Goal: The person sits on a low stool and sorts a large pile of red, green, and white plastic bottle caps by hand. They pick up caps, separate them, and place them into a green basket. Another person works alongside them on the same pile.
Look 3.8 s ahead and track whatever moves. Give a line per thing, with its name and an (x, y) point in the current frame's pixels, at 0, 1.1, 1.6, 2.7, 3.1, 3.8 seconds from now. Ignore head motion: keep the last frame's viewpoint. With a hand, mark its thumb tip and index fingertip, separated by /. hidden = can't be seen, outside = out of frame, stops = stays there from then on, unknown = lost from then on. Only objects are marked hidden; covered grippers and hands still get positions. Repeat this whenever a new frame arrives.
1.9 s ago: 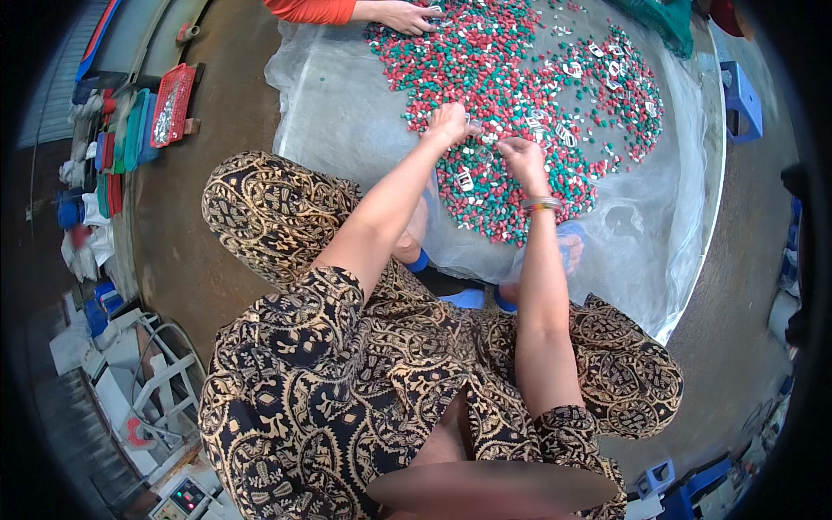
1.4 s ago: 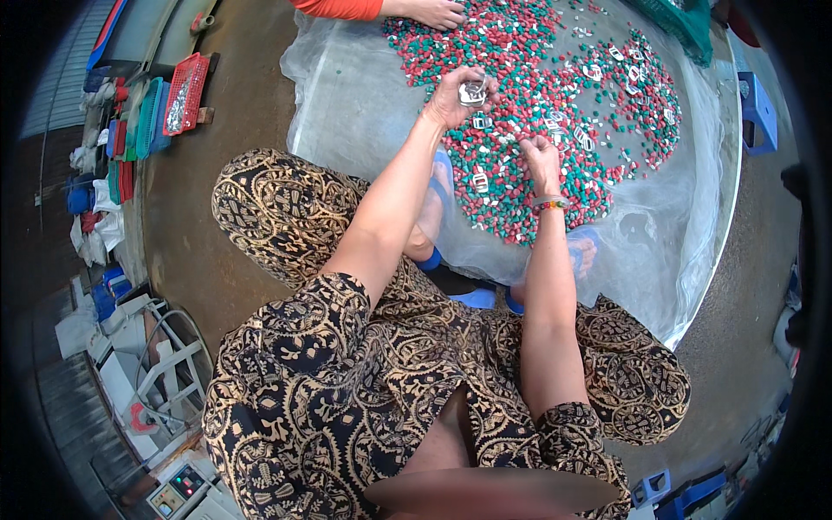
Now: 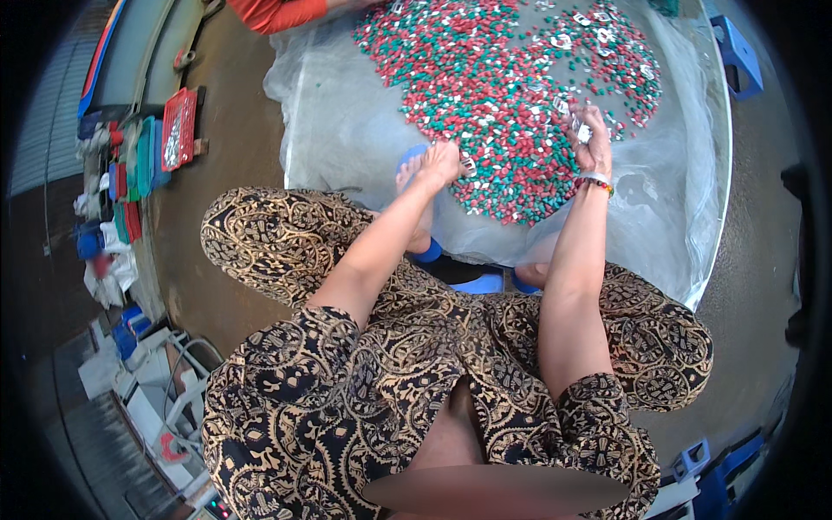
bunch of silver metal buckles: (462, 166) (372, 105) (447, 98) (437, 25) hidden hidden
bunch of silver metal buckles: (581, 129) (589, 132) (508, 137) hidden hidden hidden
single silver metal buckle: hidden hidden hidden hidden outside (453, 39)
left hand: (468, 171)/(458, 162) (380, 106)/(374, 100) (451, 76)/(458, 75) (436, 29)/(436, 22) outside (347, 210)/(341, 203)
right hand: (578, 111)/(578, 106) (602, 112)/(588, 103) (522, 112)/(502, 102) outside outside (468, 44)/(457, 34)

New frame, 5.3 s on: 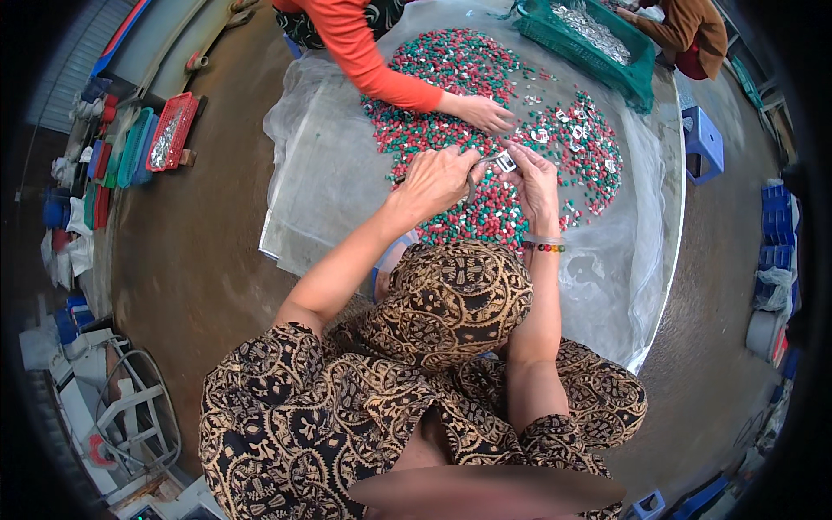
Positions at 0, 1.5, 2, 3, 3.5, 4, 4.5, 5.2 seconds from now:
metal pliers: (471, 182) (480, 152) (476, 168) (478, 159) (471, 176) (465, 192) (488, 167) (453, 179)
single silver metal buckle: (504, 161) (496, 149) (488, 164) (497, 152) (497, 154) (497, 156) (496, 157) (477, 180)
left hand: (480, 168)/(470, 161) (479, 160)/(472, 153) (474, 176)/(461, 171) (477, 169)/(463, 163) (476, 174)/(467, 175) (460, 187)/(456, 182) (485, 171)/(474, 167) (464, 179)/(457, 171)
right hand: (513, 147)/(504, 141) (502, 151)/(503, 146) (501, 157)/(488, 159) (506, 150)/(508, 135) (493, 166)/(491, 156) (476, 169)/(471, 161) (505, 153)/(499, 140) (485, 179)/(476, 165)

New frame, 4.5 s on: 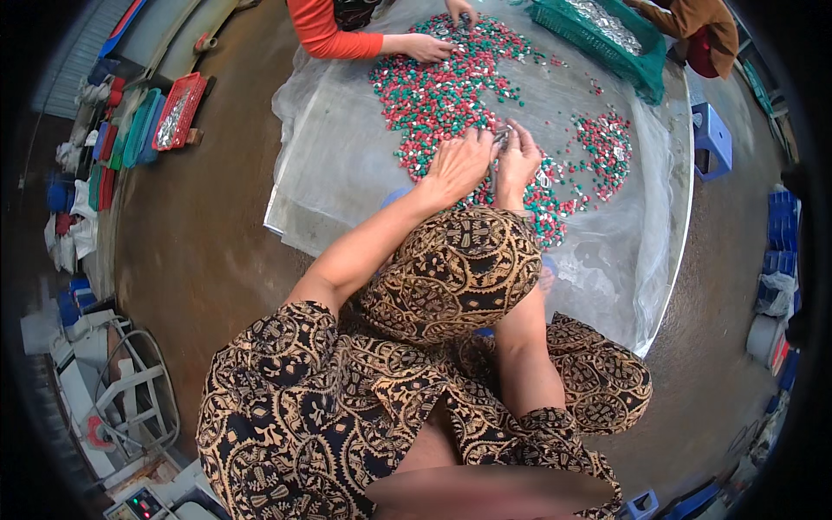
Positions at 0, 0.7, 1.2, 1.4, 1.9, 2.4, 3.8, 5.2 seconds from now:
metal pliers: (495, 144) (462, 152) (478, 133) (483, 132) (485, 152) (471, 157) (421, 156) (332, 199)
single silver metal buckle: (504, 135) (484, 156) (518, 124) (513, 123) (515, 146) (518, 147) hidden hidden
left hand: (493, 147)/(482, 143) (471, 154)/(464, 146) (485, 136)/(480, 126) (489, 135)/(481, 126) (497, 147)/(487, 142) (485, 152)/(474, 152) (429, 155)/(421, 157) (520, 152)/(520, 155)
right hand: (514, 131)/(508, 118) (492, 155)/(483, 142) (530, 124)/(524, 115) (523, 121)/(515, 115) (525, 134)/(514, 135) (527, 148)/(519, 138) (538, 168)/(543, 162) (567, 182)/(562, 178)

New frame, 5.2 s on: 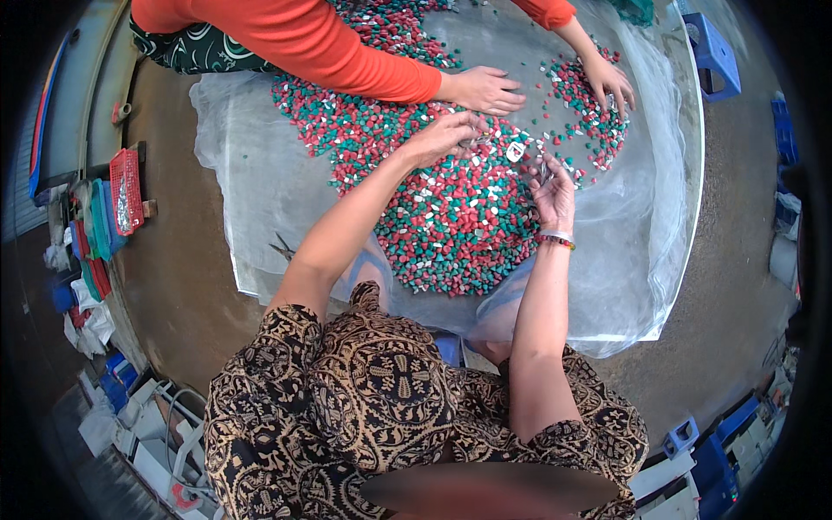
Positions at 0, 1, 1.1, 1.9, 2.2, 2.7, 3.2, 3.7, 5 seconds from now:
translucent white mesh sheet: (449, 149) (449, 149) (449, 149) (449, 149) (449, 149) (449, 149) (449, 149) (449, 149) (439, 136)
few silver metal buckles: (534, 169) hidden hidden hidden hidden (461, 192) hidden hidden hidden
left hand: (481, 135)/(482, 136) (476, 165)/(472, 170) (465, 175)/(460, 181) (447, 176)/(443, 184) (449, 173)/(445, 171) (466, 172)/(472, 151) (272, 191)/(260, 185) (304, 260)/(302, 264) (385, 299)/(390, 274)
right hand: (552, 158)/(544, 151) (594, 129)/(603, 112) (595, 127)/(603, 108) (537, 127)/(560, 139) (532, 158)/(548, 151) (484, 165)/(456, 155) outside (599, 276)/(592, 267) (547, 311)/(551, 286)

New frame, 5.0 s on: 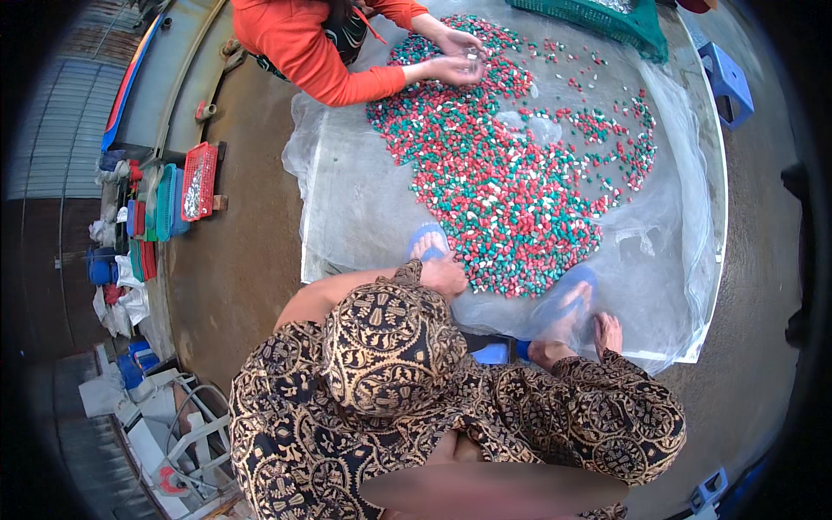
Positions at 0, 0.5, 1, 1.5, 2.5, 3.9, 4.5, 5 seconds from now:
translucent white mesh sheet: (501, 169) (517, 173) (541, 137) (512, 181) (528, 152) (507, 195) (563, 180) (633, 148)
pile of red, green and white plastic pieces: (501, 169) (526, 162) (529, 112) (505, 128) (527, 124) (509, 123) (508, 11) hidden
left hand: (444, 300)/(451, 282) (459, 158)/(454, 154) (397, 78)/(401, 74) (481, 293)/(451, 308) (517, 284)/(516, 321) (481, 295)/(496, 305) unknown
right hand: (591, 330)/(596, 305) (573, 306)/(587, 287) (755, 290)/(755, 266) (621, 301)/(615, 259) (652, 105)/(686, 101) (730, 314)/(732, 313) (734, 333)/(729, 333) unknown

